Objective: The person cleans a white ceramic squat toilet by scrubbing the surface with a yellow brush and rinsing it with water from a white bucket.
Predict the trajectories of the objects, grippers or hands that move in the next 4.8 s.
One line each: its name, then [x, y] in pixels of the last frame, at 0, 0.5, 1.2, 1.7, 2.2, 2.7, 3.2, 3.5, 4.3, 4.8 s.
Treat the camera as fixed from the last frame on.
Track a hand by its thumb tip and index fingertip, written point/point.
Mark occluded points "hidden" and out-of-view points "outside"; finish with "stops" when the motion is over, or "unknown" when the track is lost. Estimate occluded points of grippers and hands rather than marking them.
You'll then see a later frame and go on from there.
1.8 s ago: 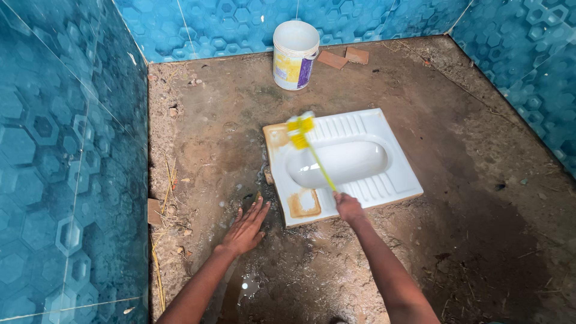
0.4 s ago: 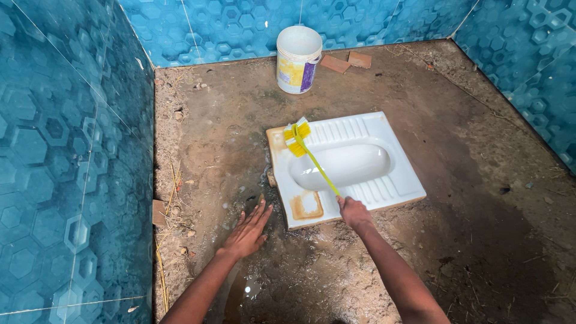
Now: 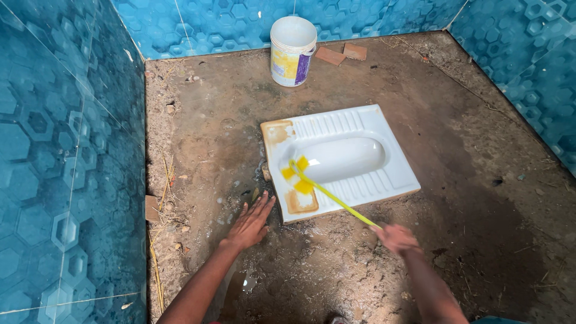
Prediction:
yellow toilet brush: [322, 189] [305, 167] [328, 201] [304, 160] [351, 196] [354, 216] [335, 211] [335, 207] [347, 209] [338, 222]
left hand: [266, 230]/[271, 197] [271, 230]/[275, 198] [262, 226]/[265, 194] [251, 232]/[255, 199] [272, 229]/[276, 196] [268, 228]/[271, 196] [267, 228]/[271, 195] [270, 225]/[275, 193] [310, 226]/[318, 195] [307, 227]/[315, 199]
right hand: [373, 228]/[379, 228] [342, 204]/[348, 216] [380, 233]/[389, 230] [337, 195]/[349, 208] [407, 239]/[415, 239] [422, 248]/[426, 245] [408, 240]/[409, 240] [406, 241]/[405, 237] [407, 236]/[407, 229] [397, 234]/[407, 235]

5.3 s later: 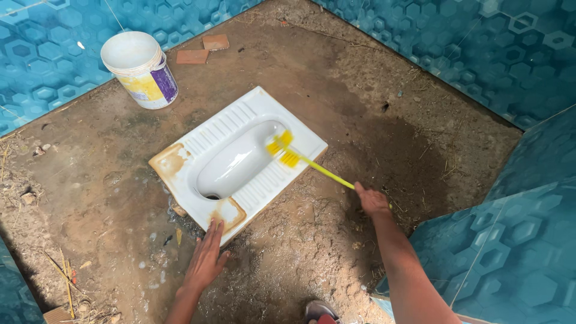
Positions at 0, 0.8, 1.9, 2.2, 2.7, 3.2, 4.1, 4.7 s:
yellow toilet brush: [311, 164] [279, 193] [305, 169] [324, 157] [301, 140] [283, 134] [264, 157] [264, 148]
left hand: [227, 252]/[220, 218] [220, 257]/[212, 222] [212, 260]/[203, 226] [212, 261]/[202, 227] [215, 262]/[206, 227] [209, 267]/[199, 232] [208, 265]/[199, 231] [202, 270]/[191, 235]
right hand: [355, 186]/[363, 197] [341, 212]/[327, 204] [342, 207]/[346, 218] [353, 205]/[355, 198] [331, 183]/[331, 183] [302, 181]/[303, 176] [249, 202]/[262, 183] [259, 181]/[262, 171]

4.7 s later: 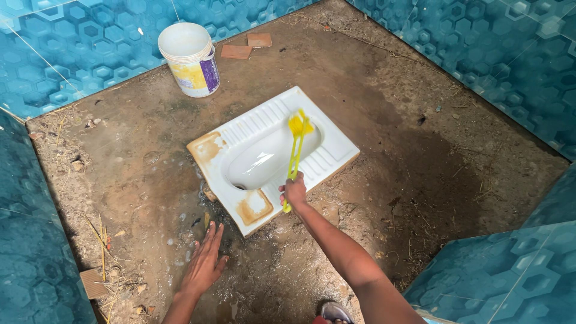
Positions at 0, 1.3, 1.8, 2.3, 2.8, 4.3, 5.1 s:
yellow toilet brush: [297, 148] [303, 147] [296, 142] [268, 170] [312, 145] [271, 177] [278, 148]
left hand: [225, 258]/[220, 223] [233, 254]/[231, 218] [217, 264]/[212, 229] [226, 254]/[225, 218] [223, 260]/[219, 225] [222, 261]/[215, 226] [222, 252]/[218, 219]
right hand: [289, 180]/[292, 171] [292, 178]/[300, 169] [281, 160]/[285, 155] [266, 202]/[268, 195] [312, 160]/[312, 157] [280, 205]/[280, 198] [285, 184]/[287, 172]

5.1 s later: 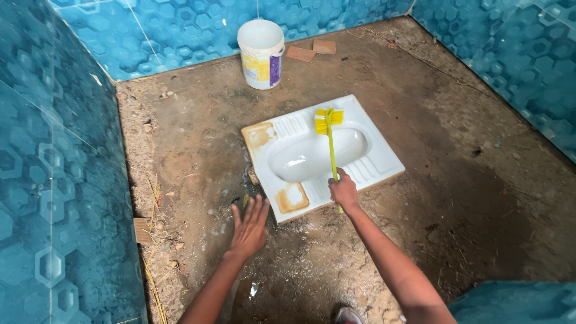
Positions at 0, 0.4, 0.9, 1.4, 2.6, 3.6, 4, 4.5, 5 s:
yellow toilet brush: [331, 146] [316, 148] [300, 133] [302, 122] [288, 143] [322, 137] [279, 149] [345, 136] [269, 154]
left hand: [261, 228]/[264, 198] [276, 216]/[265, 187] [266, 210]/[257, 182] [242, 190]/[244, 149] [244, 184]/[245, 159] [225, 210]/[227, 173] [238, 195]/[241, 163] [207, 220]/[205, 185] [239, 202]/[245, 172]
right hand: [331, 180]/[335, 170] [324, 183]/[329, 173] [303, 164]/[307, 165] [295, 162]/[303, 153] [321, 181]/[316, 167] [340, 181]/[340, 166] [321, 184]/[315, 170] [351, 178]/[355, 159] [312, 197]/[298, 174]

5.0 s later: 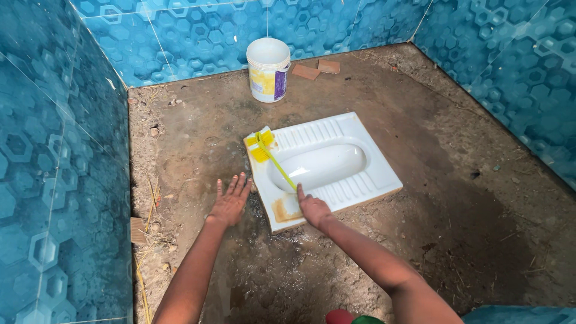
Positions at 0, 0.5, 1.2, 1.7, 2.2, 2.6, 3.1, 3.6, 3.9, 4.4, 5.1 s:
yellow toilet brush: [274, 161] [338, 145] [285, 158] [328, 145] [325, 142] [322, 134] [276, 153] [288, 151] [286, 150] [304, 146] [298, 142]
left hand: [241, 206]/[249, 177] [226, 218]/[232, 183] [242, 204]/[248, 176] [225, 217]/[232, 182] [231, 214]/[239, 181] [232, 215]/[239, 183] [235, 209]/[242, 178] [225, 211]/[233, 179] stops
right hand: [312, 206]/[300, 183] [357, 189]/[357, 173] [329, 200]/[313, 177] [358, 190]/[352, 166] [341, 163]/[339, 162] [336, 164]/[332, 155] [306, 193]/[292, 173] [331, 193]/[312, 171] [329, 186]/[309, 168] [330, 164]/[319, 156] [317, 170]/[312, 158]

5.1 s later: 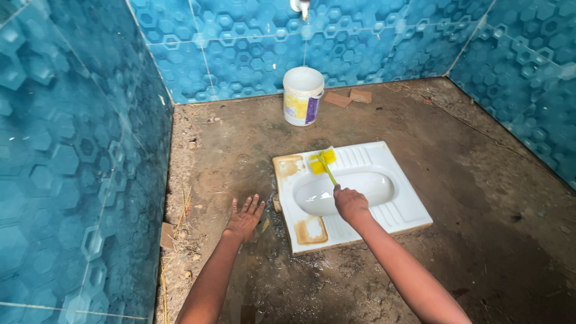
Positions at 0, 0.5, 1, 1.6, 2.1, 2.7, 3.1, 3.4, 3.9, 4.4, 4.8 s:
yellow toilet brush: [327, 169] [324, 169] [322, 177] [312, 178] [302, 183] [313, 177] [321, 179] [315, 185] [324, 186] [375, 179] [357, 180]
right hand: [344, 198]/[339, 186] [339, 200]/[335, 186] [346, 208]/[336, 192] [339, 217]/[330, 196] [342, 222]/[326, 202] [349, 217]/[342, 199] [353, 223]/[348, 207] [361, 225]/[351, 210] [371, 227]/[361, 210] [392, 223]/[393, 215] [379, 225]/[379, 213]

